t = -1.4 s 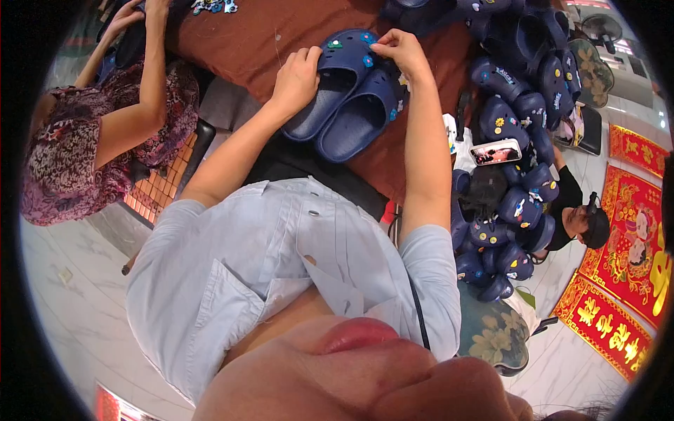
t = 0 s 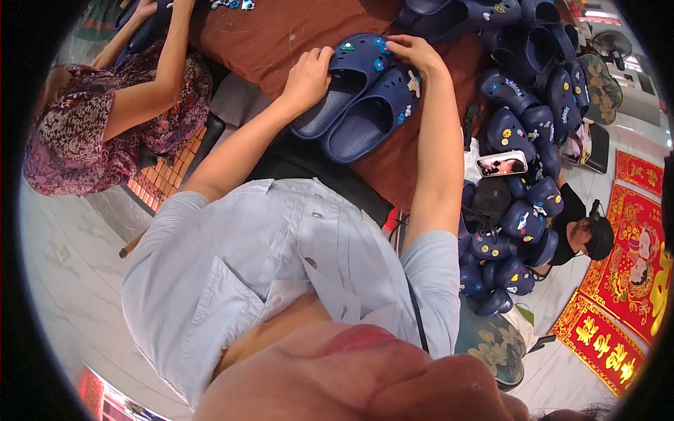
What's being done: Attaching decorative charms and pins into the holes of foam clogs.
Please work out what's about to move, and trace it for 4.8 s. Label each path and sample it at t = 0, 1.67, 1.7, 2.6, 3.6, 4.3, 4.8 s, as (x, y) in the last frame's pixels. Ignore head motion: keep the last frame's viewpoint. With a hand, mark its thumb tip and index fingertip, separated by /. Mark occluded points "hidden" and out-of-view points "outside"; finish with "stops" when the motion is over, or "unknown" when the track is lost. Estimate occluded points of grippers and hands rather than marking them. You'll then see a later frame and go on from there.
small pink and blue charm: hidden hidden hidden (454, 164) (437, 132) (393, 77) (391, 79)
left hand: (327, 73)/(332, 55) (297, 84)/(300, 69) (296, 86)/(300, 72) (350, 106)/(363, 99) (353, 112)/(363, 104) (355, 116)/(367, 106) (357, 118)/(368, 108)
right hand: (384, 48)/(386, 41) (447, 145)/(446, 139) (443, 149)/(443, 144) (452, 167)/(455, 164) (442, 135)/(442, 131) (399, 75)/(401, 77) (395, 78)/(400, 79)

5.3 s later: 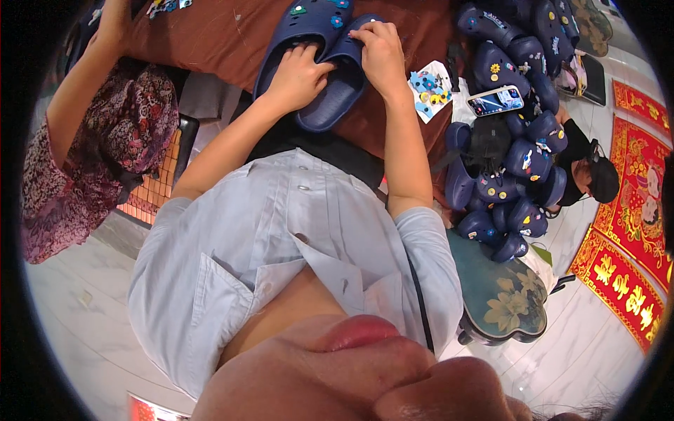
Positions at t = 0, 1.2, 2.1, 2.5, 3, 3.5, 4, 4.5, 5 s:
pair of navy clogs with flower and white charms: (319, 58) (321, 53) (317, 54) (323, 53) (320, 54) (321, 52) (329, 47) stops
left hand: (325, 80)/(334, 67) (324, 73)/(334, 61) (324, 77)/(334, 66) (323, 77)/(333, 66) (331, 84)/(342, 71) (323, 76)/(331, 64) (317, 65)/(328, 56) stops
right hand: (363, 41)/(355, 34) (370, 37)/(360, 30) (352, 36)/(359, 33) (344, 50)/(356, 38) (350, 50)/(357, 40) (365, 53)/(374, 29) (475, 70)/(479, 77) (460, 61)/(464, 63) (371, 83)/(381, 75)

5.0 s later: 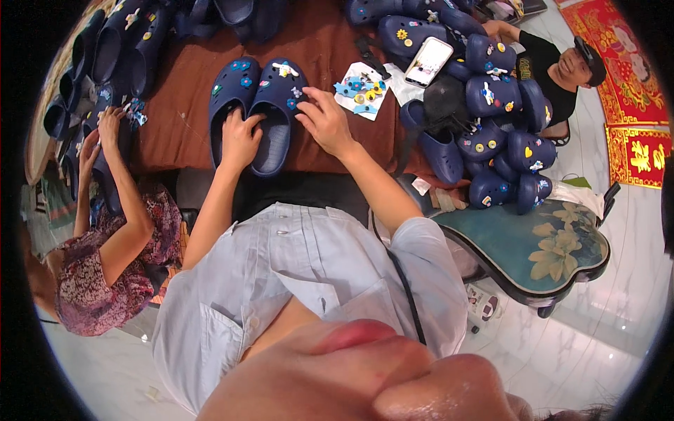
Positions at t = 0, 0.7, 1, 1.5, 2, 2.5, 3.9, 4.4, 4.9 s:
left hand: (257, 128)/(261, 116) (133, 133)/(112, 113) (222, 141)/(217, 128) (257, 127)/(243, 116) (251, 130)/(241, 125) (253, 128)/(243, 125) outside (246, 78)/(249, 63) (247, 116)/(249, 94)
right hand: (300, 118)/(303, 107) (309, 120)/(310, 103) (305, 120)/(305, 107) (303, 116)/(305, 107) (334, 104)/(387, 75) (495, 58)/(532, 70) (389, 92)/(390, 82) outside outside

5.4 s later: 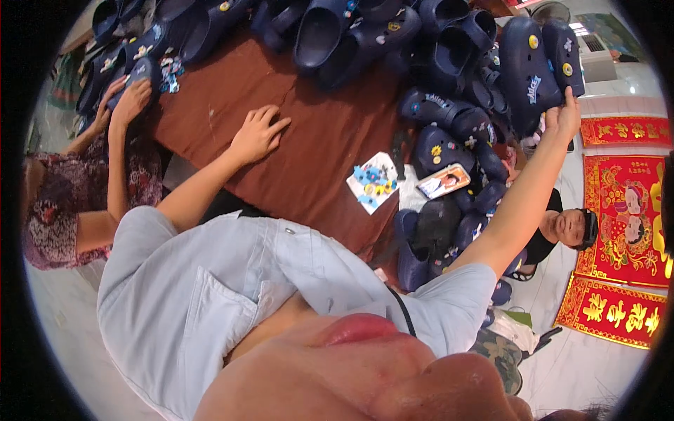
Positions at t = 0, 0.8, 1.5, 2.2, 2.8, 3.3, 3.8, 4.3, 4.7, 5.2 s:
pair of navy clogs with Alice lettering charm: (540, 69) (275, 144) (273, 145) (283, 148) (281, 146) (284, 145) (284, 149) (277, 149) (276, 148) (282, 149)
blue Alice lettering charm: (533, 89) (241, 135) stops
round yellow charm with dark center: (533, 41) (276, 104) stops
round yellow charm: (567, 68) (278, 150) (278, 150) (278, 150) (278, 150) (278, 150) (278, 150) (275, 151) (277, 146) hidden
small pale purple charm: (569, 45) (284, 138) (284, 138) (284, 138) (300, 133) (306, 137) hidden hidden hidden hidden
left hand: (277, 137)/(288, 120) (244, 118)/(240, 105) (271, 171)/(281, 157) (282, 165)/(295, 155) (284, 163)/(295, 155) (283, 163)/(292, 156) stops
right hand: (567, 86)/(565, 85) (305, 166)/(304, 156) (322, 138)/(333, 135) (367, 160)/(381, 154) (316, 115)/(335, 111) (331, 119)/(330, 115) (383, 169)/(386, 166) (303, 135)/(318, 125) (297, 130)/(307, 130) (366, 162)/(373, 158)

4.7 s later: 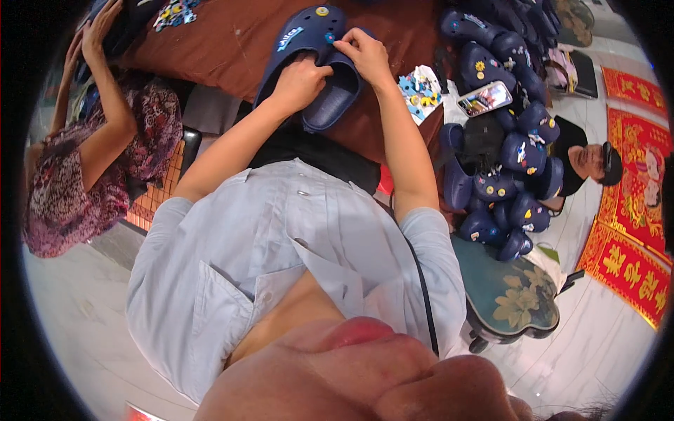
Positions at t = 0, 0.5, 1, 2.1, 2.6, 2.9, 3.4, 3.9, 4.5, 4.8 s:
blue Alice lettering charm: (290, 38) (290, 38) (290, 38) (290, 38) (290, 38) (290, 38) (282, 27) (291, 38) (306, 57) (337, 90)
round yellow charm with dark center: (321, 12) (321, 12) (321, 12) (320, 9) (351, 15) (369, 20) hidden hidden hidden hidden
left hand: (322, 82)/(330, 74) (321, 80)/(328, 72) (318, 78)/(326, 71) (319, 77)/(327, 71) (317, 77)/(325, 70) (313, 83)/(325, 71) (294, 32)/(275, 27) (282, 24)/(277, 26) (308, 45)/(307, 48) (340, 82)/(342, 86)
right hand: (336, 45)/(345, 46) (409, 78)/(416, 74) (344, 38)/(364, 32) (306, 14)/(327, 7) (321, 12)/(328, 8) (373, 19)/(370, 27) (408, 77)/(425, 79) (294, 90)/(303, 50) (308, 86)/(326, 59) (331, 95)/(349, 77)

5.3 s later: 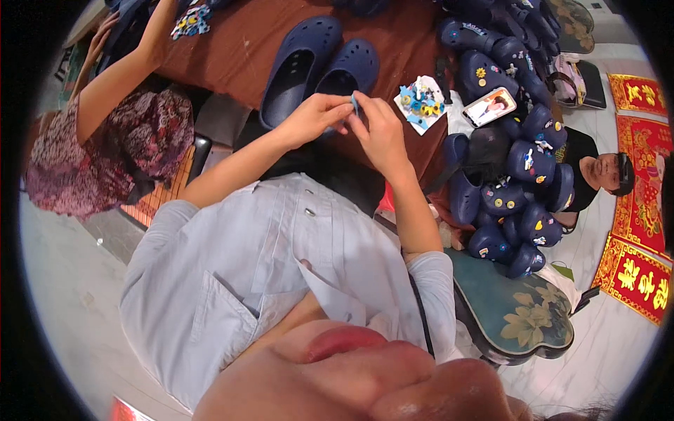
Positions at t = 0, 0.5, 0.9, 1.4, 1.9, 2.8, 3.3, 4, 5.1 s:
blue Alice lettering charm: (354, 105) (410, 85) (384, 59) (371, 46) stops
yellow disc charm: hidden hidden hidden hidden hidden hidden hidden (439, 108) (372, 76)
left hand: (351, 106)/(361, 111) (318, 111)/(327, 100) (302, 119)/(311, 111) (291, 109)/(299, 99) (325, 90)/(336, 78) (321, 86)/(332, 76) (326, 83)/(336, 74) (317, 92)/(330, 82) unknown
right hand: (355, 116)/(356, 98) (401, 87)/(405, 88) (383, 57)/(387, 52) (368, 43)/(375, 40) (363, 47)/(371, 41) (536, 193)/(558, 208) (421, 168)/(426, 159) (435, 112)/(444, 105) (375, 85)/(376, 81)

